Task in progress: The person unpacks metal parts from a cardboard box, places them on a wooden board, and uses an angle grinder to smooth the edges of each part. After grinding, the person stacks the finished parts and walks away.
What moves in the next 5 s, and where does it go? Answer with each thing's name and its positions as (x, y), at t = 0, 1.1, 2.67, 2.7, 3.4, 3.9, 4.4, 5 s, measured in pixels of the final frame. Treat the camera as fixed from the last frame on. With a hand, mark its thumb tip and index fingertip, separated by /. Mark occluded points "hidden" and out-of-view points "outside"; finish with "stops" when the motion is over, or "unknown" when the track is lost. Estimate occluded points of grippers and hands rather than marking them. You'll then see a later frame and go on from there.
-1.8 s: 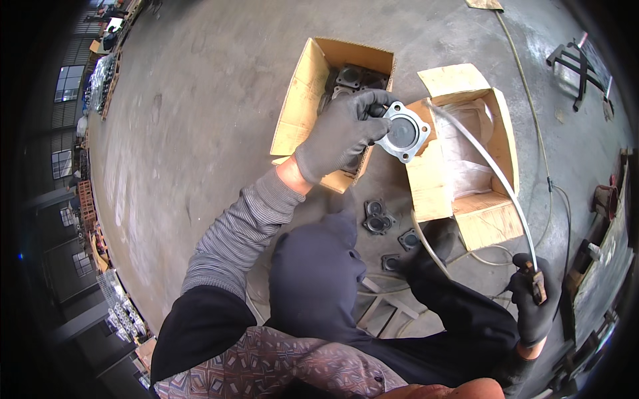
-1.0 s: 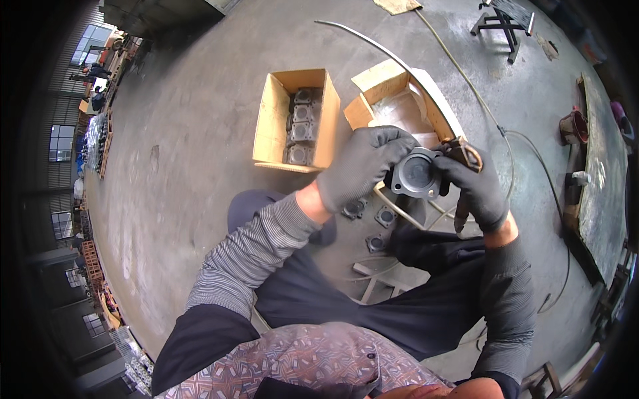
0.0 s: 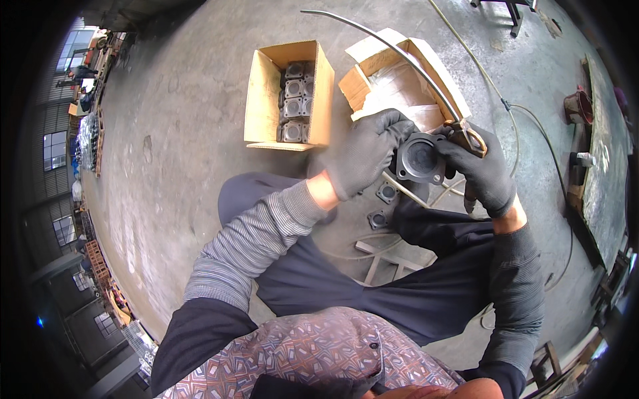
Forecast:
air blow gun with long nozzle: (457, 120) (462, 115) (462, 117) (462, 117) (477, 127) (460, 131) stops
bunch of square metal flanges: (421, 159) (428, 157) (429, 158) (426, 157) (269, 102) (290, 102) (302, 99) (298, 103)
left hand: (410, 128)/(412, 134) (401, 136)/(424, 129) (420, 152)/(421, 150) (418, 154)/(418, 150) (266, 101)/(264, 98) (286, 100)/(284, 95) (301, 89)/(294, 94) (300, 89)/(293, 90)
right hand: (441, 148)/(435, 134) (450, 144)/(443, 134) (452, 146)/(447, 138) (453, 144)/(449, 137) (475, 151)/(473, 147) (465, 156)/(463, 151) stops

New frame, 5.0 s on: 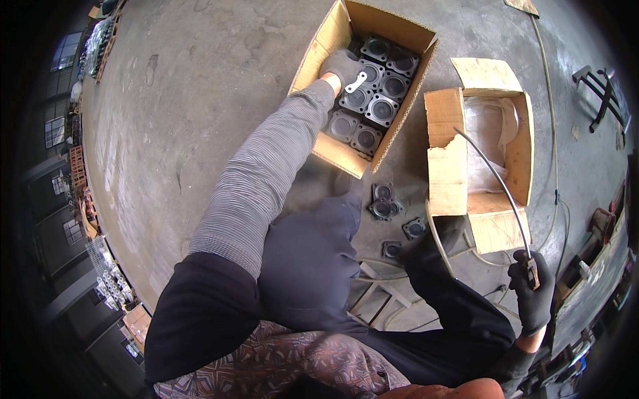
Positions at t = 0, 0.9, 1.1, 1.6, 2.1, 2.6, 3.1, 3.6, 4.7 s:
air blow gun with long nozzle: (528, 251) (527, 250) (527, 250) (527, 251) (495, 201) stops
bunch of square metal flanges: (354, 81) (354, 79) (352, 80) (352, 79) (349, 80) (344, 62) (366, 220) (369, 192) (374, 183)
left hand: (365, 67)/(353, 62) (360, 62)/(354, 58) (358, 63)/(353, 59) (362, 68)/(356, 58) (363, 69)/(356, 56) (351, 50)/(347, 46) (386, 221)/(386, 214) (383, 186)/(387, 177) (371, 170)/(377, 166)
right hand: (516, 268)/(517, 259) (515, 268)/(516, 258) (515, 269)/(516, 258) (514, 269)/(517, 259) (509, 217)/(521, 190) (523, 215)/(533, 195) (412, 269)/(414, 264) (417, 229)/(419, 221) (372, 212)/(395, 189)

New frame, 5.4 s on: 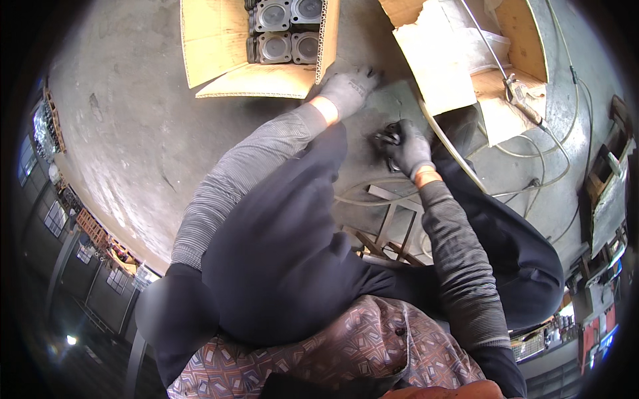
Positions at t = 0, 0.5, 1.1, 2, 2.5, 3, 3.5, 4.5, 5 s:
bunch of square metal flanges: (367, 80) (363, 96) (365, 118) (378, 121) (372, 117) (366, 122) (368, 128) (377, 134) (150, 374)
small pile of metal flanges: (389, 138) (401, 137) (403, 143) (397, 124) hidden hidden hidden hidden hidden
square metal flange: (411, 137) (411, 137) (411, 137) (411, 137) (411, 137) (403, 150) (404, 148) hidden hidden
left hand: (366, 95)/(375, 78) (370, 104)/(369, 87) (376, 106)/(380, 104) (379, 93)/(393, 102) (370, 83)/(384, 104) (371, 94)/(380, 106) (382, 106)/(388, 124) (409, 112)/(408, 132) (106, 328)/(126, 362)
right hand: (382, 143)/(393, 129) (414, 138)/(409, 119) (404, 144)/(408, 129) (386, 131)/(388, 119) (416, 119)/(414, 112) (399, 146)/(408, 141) (412, 139)/(410, 136) (395, 165)/(395, 156) (354, 230)/(358, 182)

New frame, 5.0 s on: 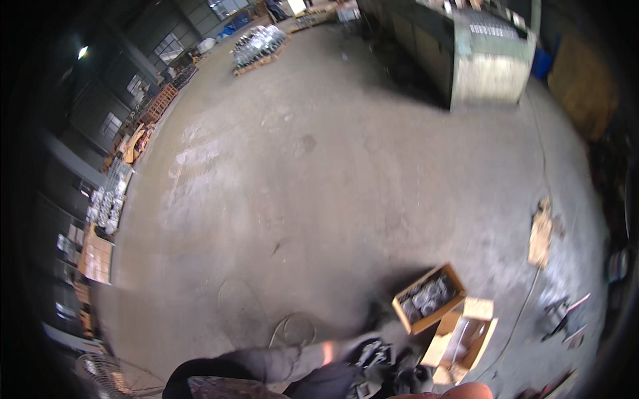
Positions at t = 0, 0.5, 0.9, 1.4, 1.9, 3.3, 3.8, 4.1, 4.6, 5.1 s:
bunch of square metal flanges: (372, 354) (287, 266) (238, 179) (255, 126) (271, 62) (280, 31) (277, 22) (280, 23) (290, 29) (292, 31)
square metal flange: hidden hidden hidden (348, 71) hidden (319, 10) (318, 15) (311, 13) (301, 24) (299, 30)
left hand: (378, 336)/(384, 348) (291, 253)/(299, 259) (233, 182)/(246, 182) (247, 135)/(248, 128) (265, 68)/(272, 68) (275, 35)/(279, 32) (275, 24)/(278, 24) (278, 25)/(280, 26) (291, 31)/(292, 32) (294, 32)/(293, 34)
right hand: (406, 364)/(411, 358) (378, 257)/(384, 255) (388, 185)/(394, 189) (350, 70)/(355, 72) (349, 62)/(354, 64) (320, 11)/(322, 11) (318, 17)/(318, 17) (313, 13)/(314, 13) (302, 24)/(303, 24) (299, 30)/(299, 31)

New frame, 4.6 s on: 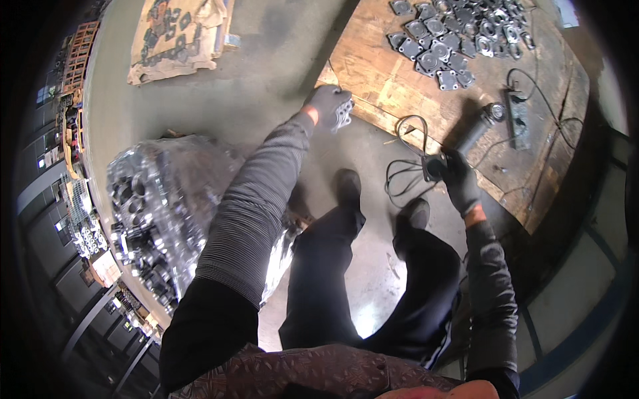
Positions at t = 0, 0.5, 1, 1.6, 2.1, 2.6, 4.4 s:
bunch of square metal flanges: (341, 111) (358, 93) stops
square metal flange: (433, 168) (402, 105) (409, 103) stops
angle grinder: (475, 130) (475, 130) (475, 130) (473, 131) (467, 152) (462, 142) (436, 121)
left hand: (352, 92)/(349, 101) (371, 82)/(360, 73) (384, 94)/(381, 78) (463, 168)/(452, 142) (452, 184)/(455, 190) (429, 158)/(428, 146) (394, 134)/(400, 123)
right hand: (438, 165)/(443, 152) (403, 103)/(402, 90) (433, 103)/(438, 95) (468, 127)/(473, 129) (491, 140)/(467, 122) (467, 122)/(459, 120) (427, 131)/(440, 100)

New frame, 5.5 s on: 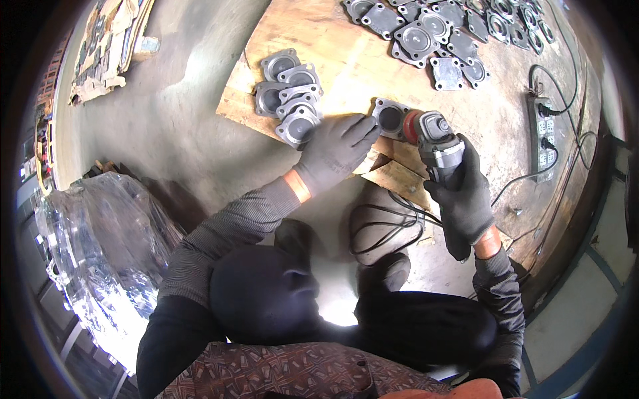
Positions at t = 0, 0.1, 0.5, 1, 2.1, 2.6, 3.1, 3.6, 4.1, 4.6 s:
square metal flange: (390, 119) (390, 119) (390, 119) (395, 122) (392, 129) (388, 117) (388, 119) (373, 126) (345, 120) (345, 120)
angle grinder: (446, 175) (446, 168) (438, 165) (470, 190) (455, 181) (434, 183) (445, 180) (444, 166) (438, 176) (427, 173)
left hand: (360, 150)/(375, 130) (360, 150)/(375, 130) (361, 148)/(375, 129) (394, 143)/(395, 111) (365, 154)/(377, 138) (351, 130)/(357, 111) (383, 149)/(377, 92) (373, 140)/(371, 96) (350, 165)/(361, 145) (347, 169)/(358, 155)
right hand: (432, 182)/(459, 133) (431, 179)/(458, 130) (425, 175)/(451, 124) (456, 190)/(481, 151) (436, 184)/(463, 138) (416, 189)/(443, 137) (427, 188)/(457, 134) (426, 177)/(450, 126) (420, 184)/(443, 131) (408, 175)/(424, 127)

